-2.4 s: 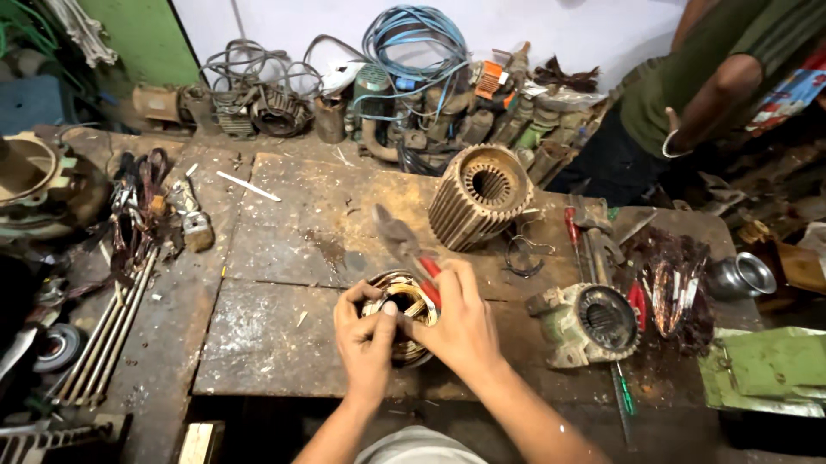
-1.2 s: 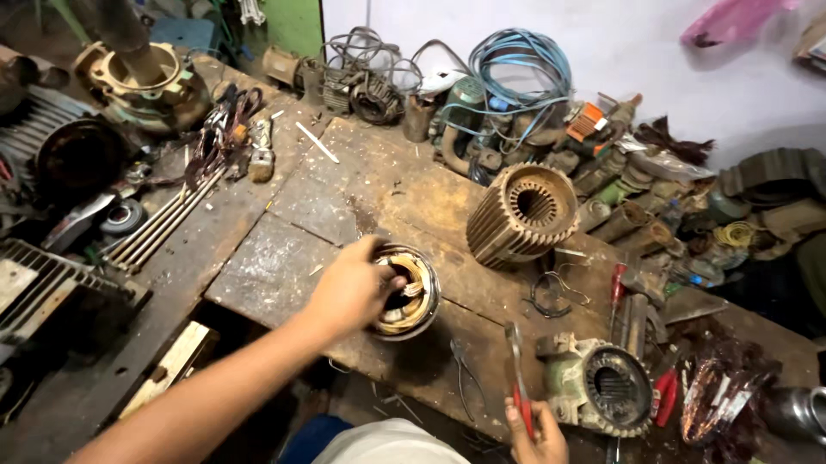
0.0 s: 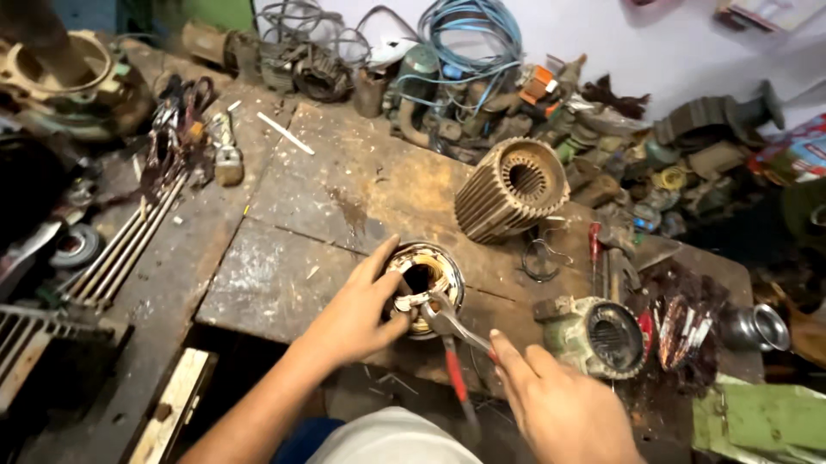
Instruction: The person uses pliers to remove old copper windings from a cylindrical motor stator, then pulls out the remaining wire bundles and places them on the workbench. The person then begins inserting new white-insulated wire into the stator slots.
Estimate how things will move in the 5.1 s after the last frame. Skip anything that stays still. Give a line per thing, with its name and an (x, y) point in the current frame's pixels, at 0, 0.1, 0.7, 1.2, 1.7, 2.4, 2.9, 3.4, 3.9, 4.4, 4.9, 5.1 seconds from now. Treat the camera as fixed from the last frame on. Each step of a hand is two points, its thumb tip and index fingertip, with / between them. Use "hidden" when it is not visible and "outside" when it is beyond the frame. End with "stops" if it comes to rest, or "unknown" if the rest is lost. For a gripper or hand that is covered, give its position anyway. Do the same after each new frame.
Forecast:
cylindrical motor stator with copper windings: (421, 289) (418, 286) (401, 287) (396, 296) (396, 296) (412, 298) (396, 292) (418, 307) (406, 316) (401, 308) (411, 293) (404, 296)
large red-handled cutting pliers: (458, 342) (451, 337) (433, 339) (432, 334) (433, 341) (509, 412) (500, 398) (509, 357) (493, 376) (503, 385) (480, 354) (451, 343)
left hand: (406, 315)/(404, 282) (401, 313)/(397, 277) (407, 368)/(422, 335) (463, 401)/(486, 381) (458, 400)/(463, 397) (375, 326)/(403, 284) (427, 341)/(414, 298) (456, 317)/(429, 275) (465, 291)/(434, 242) (459, 247)/(425, 242) (410, 287)/(399, 258) (403, 300)/(399, 273)
right hand: (504, 376)/(495, 327) (499, 356)/(483, 317) (464, 381)/(472, 336) (457, 431)/(454, 431) (435, 430)/(447, 441) (494, 440)/(487, 445) (490, 426)/(480, 437) (502, 391)/(488, 406) (492, 411)/(483, 426) (513, 430)/(518, 414) (515, 404)/(522, 365) (501, 378)/(495, 336)

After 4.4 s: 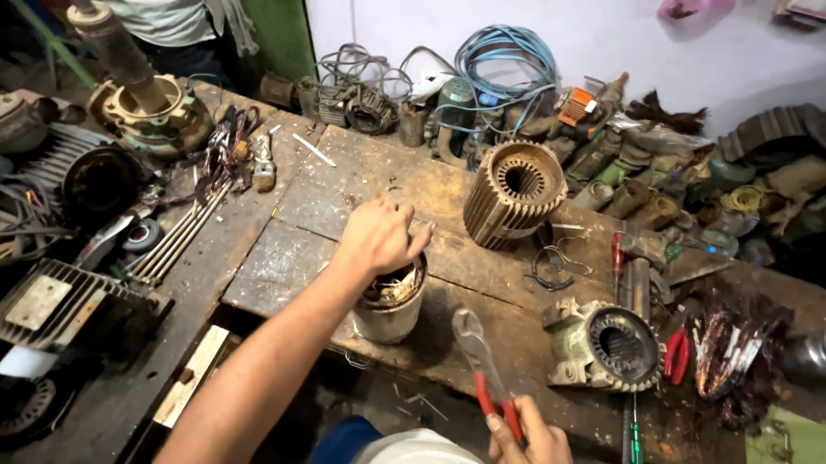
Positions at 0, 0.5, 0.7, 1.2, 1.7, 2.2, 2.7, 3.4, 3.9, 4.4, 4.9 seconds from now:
cylindrical motor stator with copper windings: (390, 291) (390, 270) (386, 274) (391, 280) (383, 282) (383, 282) (383, 282) (395, 283) (399, 282) (384, 284) (387, 285)
large red-handled cutting pliers: (485, 374) (430, 314) (403, 301) (385, 299) (395, 290) (397, 293) (418, 304) (432, 257) (425, 227) (441, 352) (436, 373)
left hand: (432, 227)/(404, 223) (371, 250)/(363, 224) (369, 265)/(365, 240) (361, 267)/(355, 251) (391, 368)/(426, 331) (390, 372)/(416, 354) (391, 364)/(409, 353) (389, 273)/(386, 267) (378, 268)/(375, 280) (371, 299)/(395, 225) (378, 296)/(400, 241)
right hand: (490, 418)/(501, 406) (460, 362)/(467, 325) (442, 332)/(444, 297) (426, 335)/(427, 290) (427, 364)/(434, 356) (375, 387)/(363, 397) (385, 392)/(387, 404) (396, 302)/(441, 279) (409, 257)/(436, 238) (455, 396)/(458, 395) (439, 424)/(457, 418)

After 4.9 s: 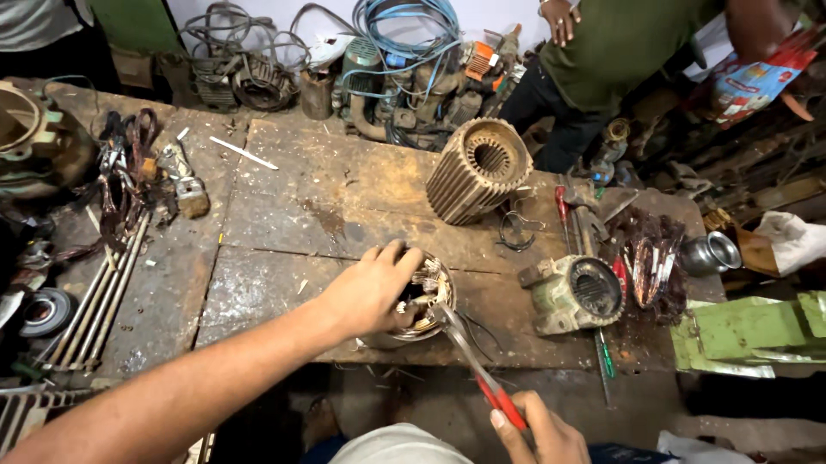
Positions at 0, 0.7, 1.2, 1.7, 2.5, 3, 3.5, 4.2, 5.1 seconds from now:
cylindrical motor stator with copper windings: (409, 299) (407, 290) (405, 300) (392, 292) (392, 292) (392, 292) (392, 292) (436, 302) (430, 303)
large red-handled cutting pliers: (475, 367) (449, 337) (435, 336) (440, 326) (441, 319) (450, 333) (443, 303) (493, 303) (483, 281)
left hand: (409, 314)/(418, 252) (397, 307)/(405, 252) (389, 345)/(412, 285) (465, 428)/(500, 370) (466, 412)/(494, 378) (477, 411)/(493, 393) (462, 368)/(484, 360) (437, 318)/(405, 256) (423, 299)/(404, 254)
right hand: (497, 414)/(508, 402) (500, 350)/(508, 334) (494, 362)/(489, 314) (485, 406)/(490, 409) (467, 422)/(465, 441) (458, 430)/(456, 429) (439, 397)/(450, 379) (502, 330)/(511, 307) (431, 287)/(430, 241)

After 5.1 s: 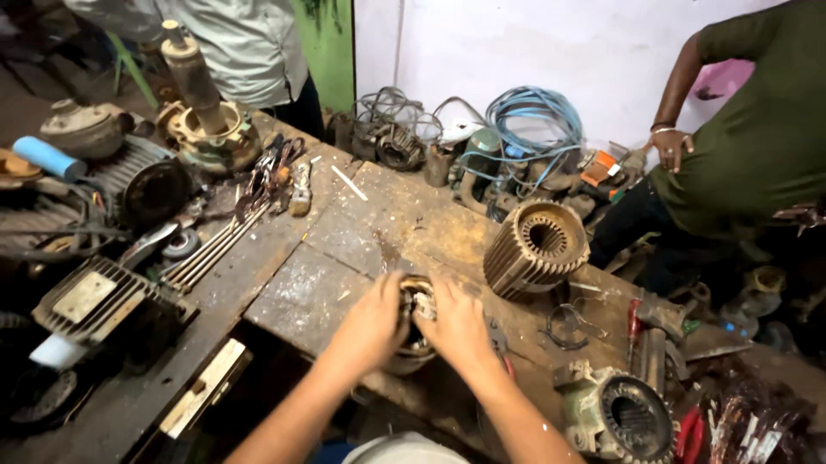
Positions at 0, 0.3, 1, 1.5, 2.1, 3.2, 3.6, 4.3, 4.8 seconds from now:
cylindrical motor stator with copper windings: (409, 322) (418, 326) (412, 322) (413, 320) (404, 277) (378, 280) (386, 290) (376, 282) (372, 287)
looped bundle of old copper winding: hidden hidden hidden hidden hidden (418, 341) (437, 403) (620, 225) (424, 137)
left hand: (404, 315)/(399, 268) (399, 303)/(403, 261) (406, 301)/(407, 259) (399, 385)/(413, 353) (414, 267)/(403, 240) (359, 242)/(342, 244) (380, 237)/(367, 236) (367, 302)/(358, 277) (350, 362)/(339, 330)
right hand: (418, 313)/(432, 274) (426, 315)/(435, 277) (418, 311)/(433, 270) (486, 429)/(491, 406) (448, 410)/(442, 397) (406, 339)/(407, 340) (449, 410)/(434, 429) (677, 173)/(704, 152) (448, 231)/(446, 220)

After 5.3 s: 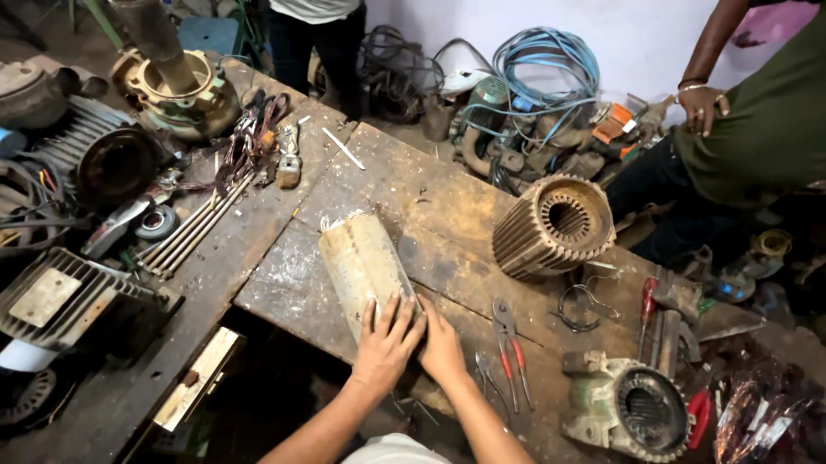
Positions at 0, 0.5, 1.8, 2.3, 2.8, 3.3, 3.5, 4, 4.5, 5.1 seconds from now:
cylindrical motor stator with copper windings: (369, 277) (413, 296) (423, 299) (420, 292) (394, 273) (378, 263) (380, 272) (398, 278) (401, 280) (407, 281)
small dark metal pliers: (489, 380) hidden (489, 385) (451, 353) (430, 344) (452, 357) (453, 376) (443, 365) (415, 365) (411, 360)
left hand: (411, 341)/(423, 310) (419, 290)/(443, 265) (432, 278)/(434, 238) (434, 271)/(433, 236) (420, 264)/(428, 224) (412, 261)/(422, 223) (414, 265)/(427, 225) (416, 266)/(433, 227) stops
right hand: (423, 337)/(424, 299) (436, 301)/(453, 284) (486, 404)/(486, 410) (453, 387)/(462, 363) (415, 370)/(428, 370) (438, 363)/(464, 362) (437, 375)/(451, 376) (428, 364)/(428, 371) (420, 365)/(388, 366) (419, 366)/(385, 387)

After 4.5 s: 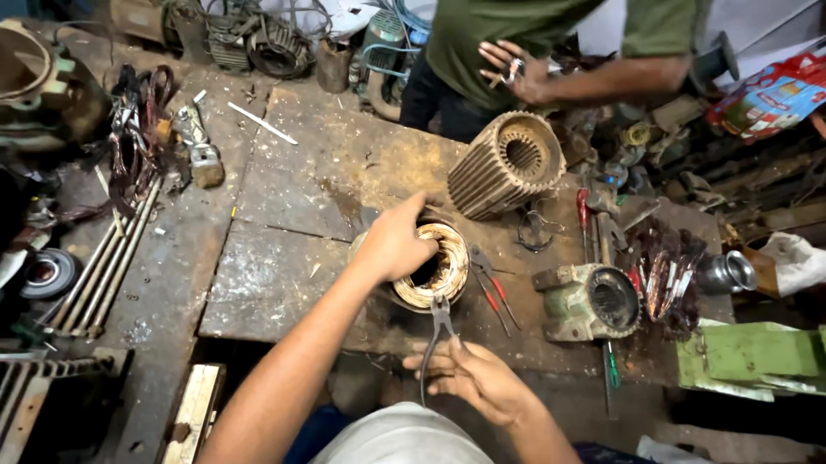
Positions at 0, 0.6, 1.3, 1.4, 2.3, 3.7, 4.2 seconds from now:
small dark metal pliers: (439, 338) (438, 335) (434, 333) (430, 331) (432, 342) (467, 330) (458, 324)
right hand: (455, 340)/(418, 348) (453, 340)/(432, 370) (417, 330)/(430, 335) (414, 327)/(427, 335) (447, 341)/(402, 354) (495, 360)/(488, 307) (492, 353)/(493, 320)

